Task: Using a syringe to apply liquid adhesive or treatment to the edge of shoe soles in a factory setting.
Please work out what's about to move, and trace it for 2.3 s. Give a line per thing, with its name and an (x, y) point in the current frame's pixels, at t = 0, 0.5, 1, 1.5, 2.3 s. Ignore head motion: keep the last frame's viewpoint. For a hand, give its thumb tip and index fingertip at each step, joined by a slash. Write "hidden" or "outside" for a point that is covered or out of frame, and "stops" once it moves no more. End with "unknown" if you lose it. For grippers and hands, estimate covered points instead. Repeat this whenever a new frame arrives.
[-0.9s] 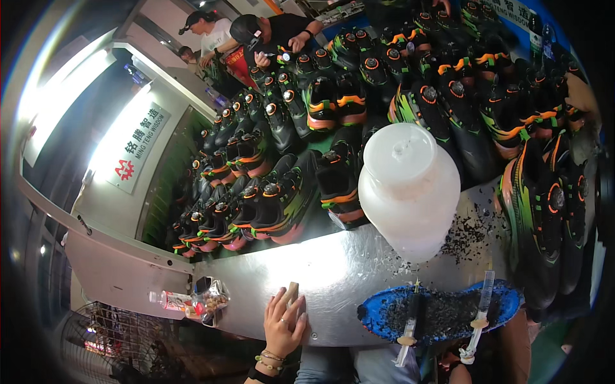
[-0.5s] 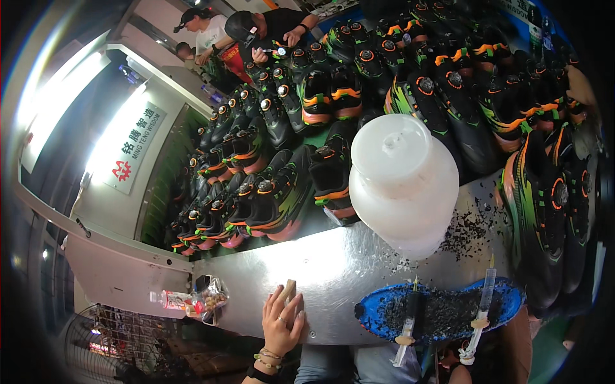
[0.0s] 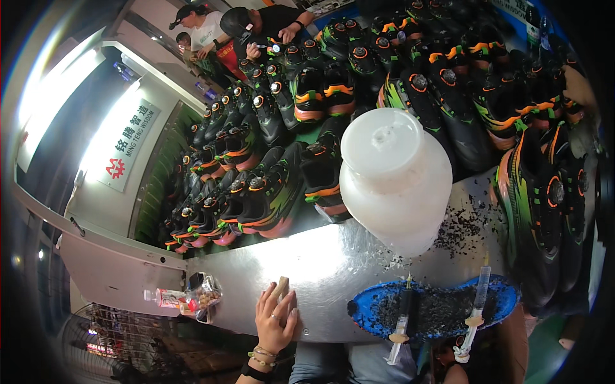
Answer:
pair of black, green and orange shoes: hidden hidden (489, 353) outside outside
small tan rubber block: (283, 285) (285, 285) (293, 281) (293, 280) (299, 292)
left hand: (294, 310)/(294, 292) (298, 310)/(296, 292) (307, 306)/(303, 289) (307, 306)/(303, 289) (304, 316)/(299, 297)
right hand: (436, 355)/(440, 348) (442, 346)/(451, 341) (486, 345)/(493, 344) unknown

